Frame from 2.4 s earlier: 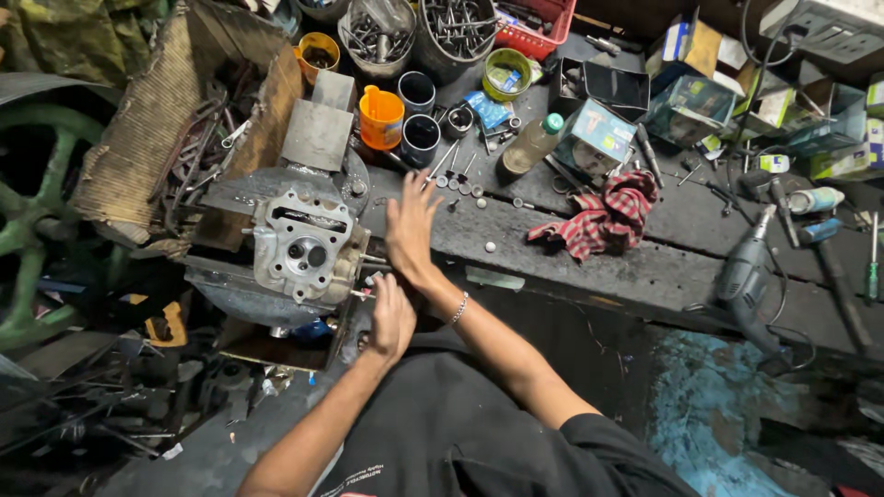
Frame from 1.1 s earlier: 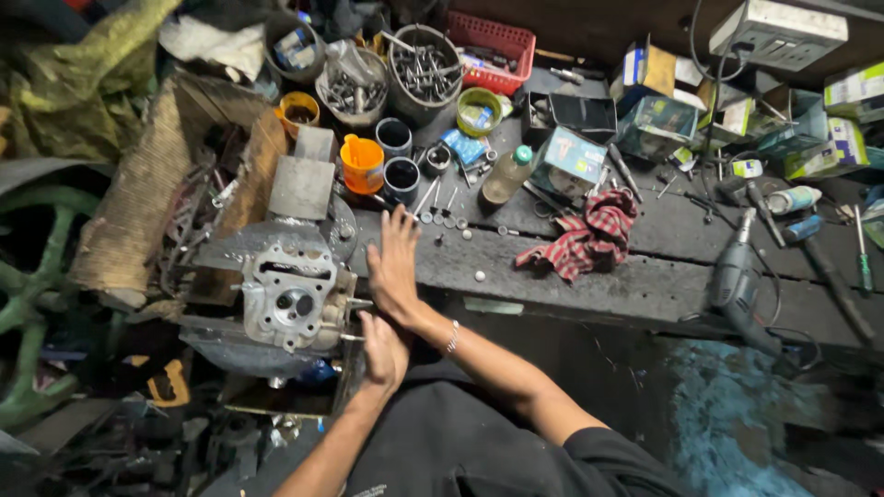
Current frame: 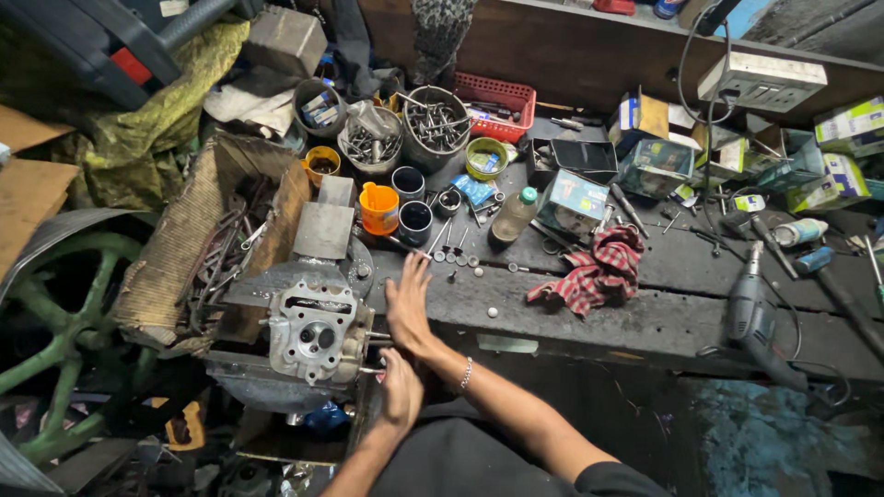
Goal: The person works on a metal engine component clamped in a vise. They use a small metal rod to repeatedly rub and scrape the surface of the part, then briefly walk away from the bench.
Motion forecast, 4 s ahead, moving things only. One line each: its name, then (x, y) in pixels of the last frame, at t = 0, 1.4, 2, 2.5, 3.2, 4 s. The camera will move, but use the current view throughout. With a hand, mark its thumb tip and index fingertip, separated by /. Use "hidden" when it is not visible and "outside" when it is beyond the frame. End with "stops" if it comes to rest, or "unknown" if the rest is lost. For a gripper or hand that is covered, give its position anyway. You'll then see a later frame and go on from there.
left hand: (387, 345)/(407, 325) (372, 327)/(399, 302) (372, 326)/(395, 303) (375, 342)/(396, 320) (370, 330)/(392, 306) (343, 315)/(360, 285)
right hand: (389, 283)/(412, 253) (373, 324)/(389, 280) (377, 305)/(391, 269) (384, 276)/(402, 244) (382, 297)/(398, 259) (381, 325)/(385, 288)

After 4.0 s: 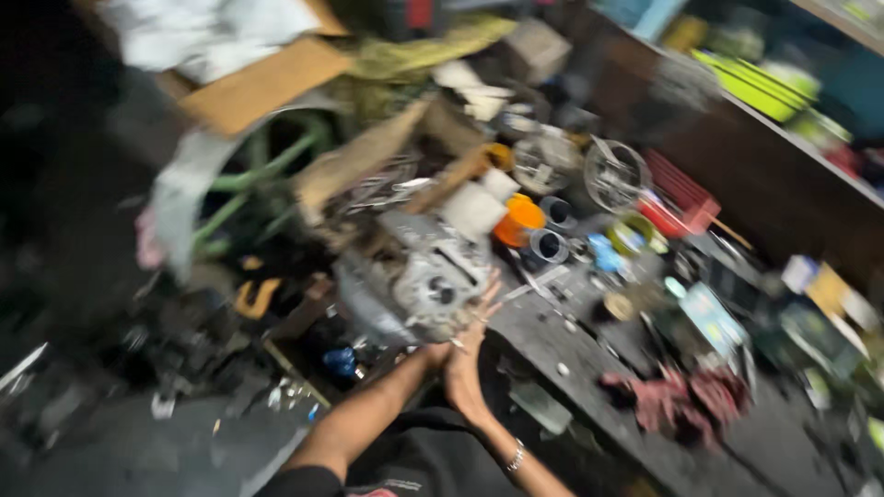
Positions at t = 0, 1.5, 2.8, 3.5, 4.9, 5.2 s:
left hand: (440, 295)/(464, 280) (419, 366)/(429, 367) outside outside outside outside
right hand: (470, 324)/(489, 296) (462, 326)/(456, 337) outside outside outside outside

